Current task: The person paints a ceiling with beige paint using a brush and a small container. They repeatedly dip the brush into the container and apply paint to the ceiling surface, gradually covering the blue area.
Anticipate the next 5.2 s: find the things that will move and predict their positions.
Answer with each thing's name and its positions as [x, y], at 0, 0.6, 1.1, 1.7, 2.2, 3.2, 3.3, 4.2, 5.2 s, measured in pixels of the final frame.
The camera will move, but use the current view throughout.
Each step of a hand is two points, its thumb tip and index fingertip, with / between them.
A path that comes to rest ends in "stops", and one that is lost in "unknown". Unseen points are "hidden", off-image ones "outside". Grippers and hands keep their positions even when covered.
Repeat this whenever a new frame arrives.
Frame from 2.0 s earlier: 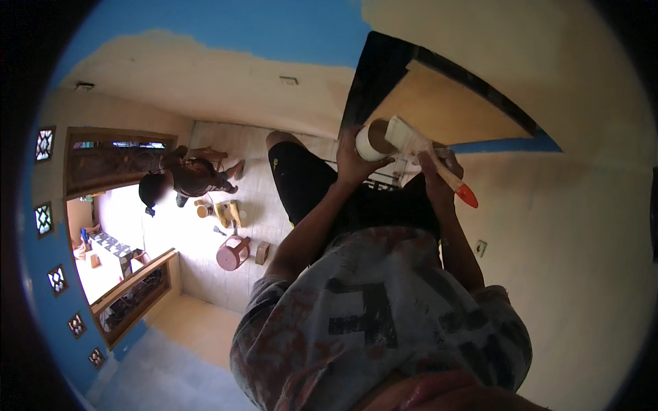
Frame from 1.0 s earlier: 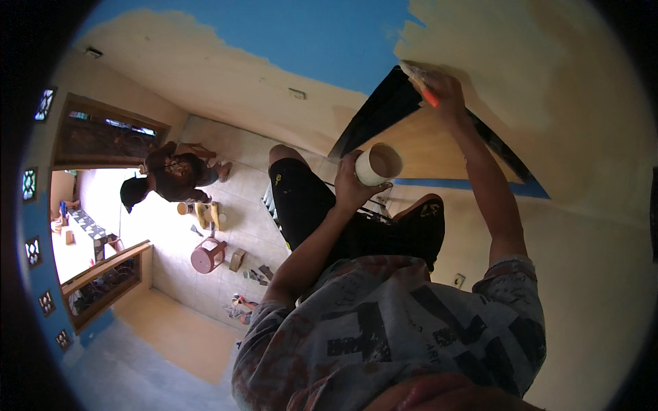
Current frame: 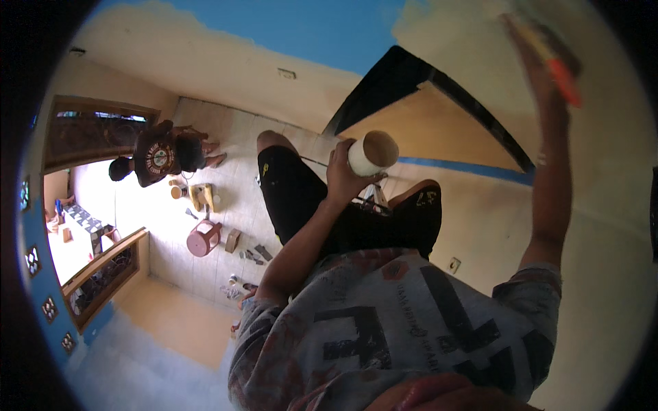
wide paintbrush with orange-tipped handle: [543, 53] [469, 28] [456, 38] [445, 31] [434, 25] hidden hidden hidden [457, 32]
left hand: [381, 176]/[356, 143] [380, 177]/[357, 141] [385, 179]/[365, 140] [380, 175]/[360, 140] [379, 175]/[360, 140] [384, 174]/[367, 141] [386, 173]/[370, 140] [371, 166]/[350, 137] [379, 169]/[359, 135]
right hand: [488, 44]/[487, 28] [447, 36]/[445, 16] [452, 45]/[448, 21] unknown

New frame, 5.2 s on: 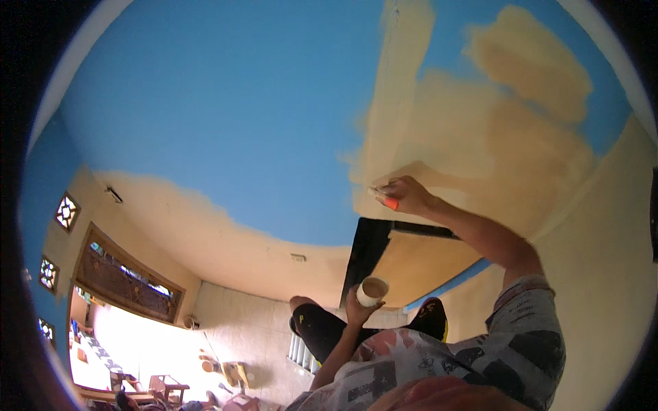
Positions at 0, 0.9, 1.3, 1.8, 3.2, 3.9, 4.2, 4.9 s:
wide paintbrush with orange-tipped handle: [382, 197] [460, 135] [416, 20] outside outside outside [388, 29] [415, 222]
right hand: [382, 201]/[381, 192] [454, 122]/[459, 140] [400, 6]/[417, 31] outside outside outside [372, 7]/[378, 24] [417, 204]/[406, 208]

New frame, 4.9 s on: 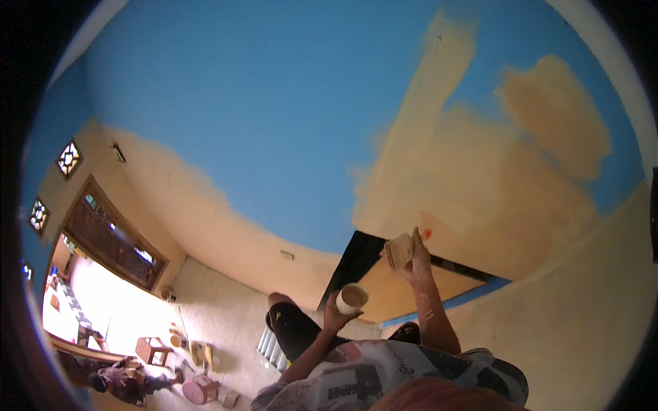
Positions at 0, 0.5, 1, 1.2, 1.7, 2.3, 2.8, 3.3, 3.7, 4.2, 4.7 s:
small white paint container: [352, 299] [338, 290] [339, 283] [340, 284] [340, 284] [338, 280] [340, 285] [337, 266] [328, 267] [326, 274] [315, 277]
wide paintbrush with orange-tipped handle: [407, 246] [402, 245] [373, 249] [364, 251] [352, 261] [385, 251] [400, 272] [387, 257] [519, 73] outside [452, 55]
left hand: [360, 312]/[341, 292] [354, 305]/[324, 281] [360, 300]/[324, 267] [362, 299]/[325, 267] [362, 299]/[325, 268] [360, 297]/[322, 267] [357, 296]/[326, 269] [356, 282]/[324, 258] [347, 282]/[312, 259] [343, 289]/[309, 268] [335, 291]/[301, 271]
right hand: [412, 229]/[402, 230] [407, 239]/[401, 234] [358, 266]/[357, 252] [349, 276]/[350, 260] [344, 286]/[344, 267] [365, 262]/[371, 249] [382, 269]/[390, 260] [372, 262]/[379, 254] [488, 71]/[495, 55] outside [455, 59]/[447, 37]

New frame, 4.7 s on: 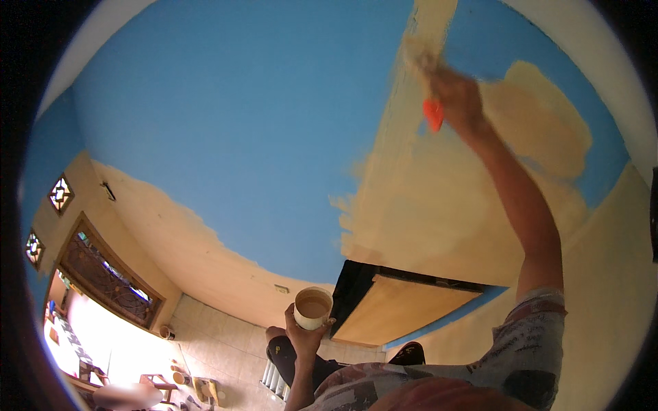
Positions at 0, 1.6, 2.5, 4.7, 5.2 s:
small white paint container: [313, 307] [323, 328] [312, 328] [304, 326] [302, 326]
wide paintbrush with orange-tipped handle: [426, 80] [462, 72] hidden [369, 259] [455, 106]
left hand: [333, 319]/[298, 303] [337, 341]/[302, 325] [331, 342]/[297, 323] [323, 340]/[293, 322] [320, 339]/[290, 322]
right hand: [429, 84]/[419, 63] [423, 95]/[424, 83] [416, 29]/[418, 14] [370, 254]/[366, 242] [426, 97]/[428, 81]

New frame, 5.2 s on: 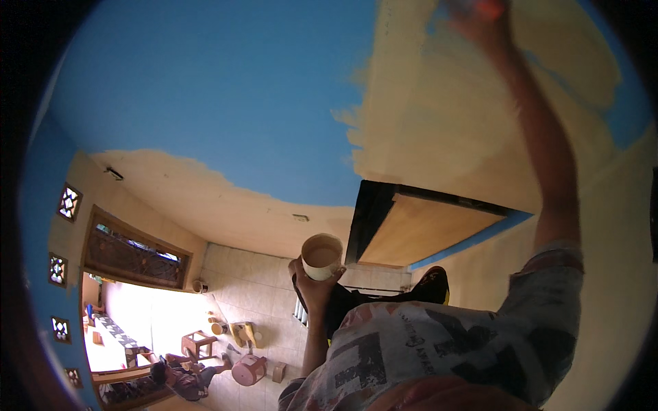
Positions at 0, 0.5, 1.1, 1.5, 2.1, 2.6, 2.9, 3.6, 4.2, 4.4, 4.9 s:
small white paint container: [322, 256] [329, 246] [326, 253] [336, 250] [329, 252] [334, 249] [322, 257] [328, 259] [373, 233] [386, 226] [390, 223]
wide paintbrush with orange-tipped handle: [473, 8] [442, 90] [408, 164] [421, 134] [441, 82] [430, 92] outside [413, 225] [470, 197] [481, 192] [441, 198]
left hand: [342, 269]/[310, 253] [348, 261]/[317, 242] [346, 265]/[312, 248] [354, 266]/[321, 248] [349, 267]/[318, 251] [353, 262]/[324, 244] [342, 273]/[309, 254] [346, 274]/[315, 254] [391, 257]/[355, 220] [404, 252]/[368, 209] [412, 241]/[375, 200]

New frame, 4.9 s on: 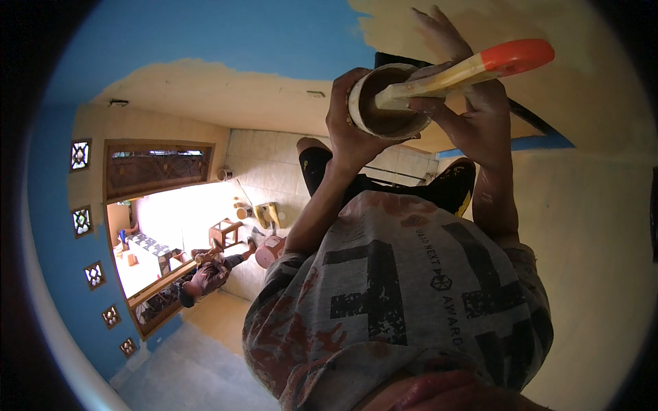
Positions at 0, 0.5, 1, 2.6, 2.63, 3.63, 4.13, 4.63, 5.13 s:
small white paint container: [389, 102] [385, 105] [374, 94] [367, 92] [365, 92] [401, 86] [431, 65] [438, 81] [431, 109]
wide paintbrush with orange-tipped handle: [458, 76] [405, 75] [479, 97] hidden hidden hidden hidden hidden hidden
left hand: [418, 130]/[366, 72] [414, 128]/[362, 75] [407, 123]/[352, 78] [391, 118]/[349, 77] [390, 119]/[347, 78] [419, 117]/[391, 68] [448, 98]/[428, 45] [451, 119]/[430, 58] [446, 143]/[424, 86]
right hand: [415, 106]/[419, 72] [390, 111]/[391, 81] [477, 97]/[484, 79] unknown

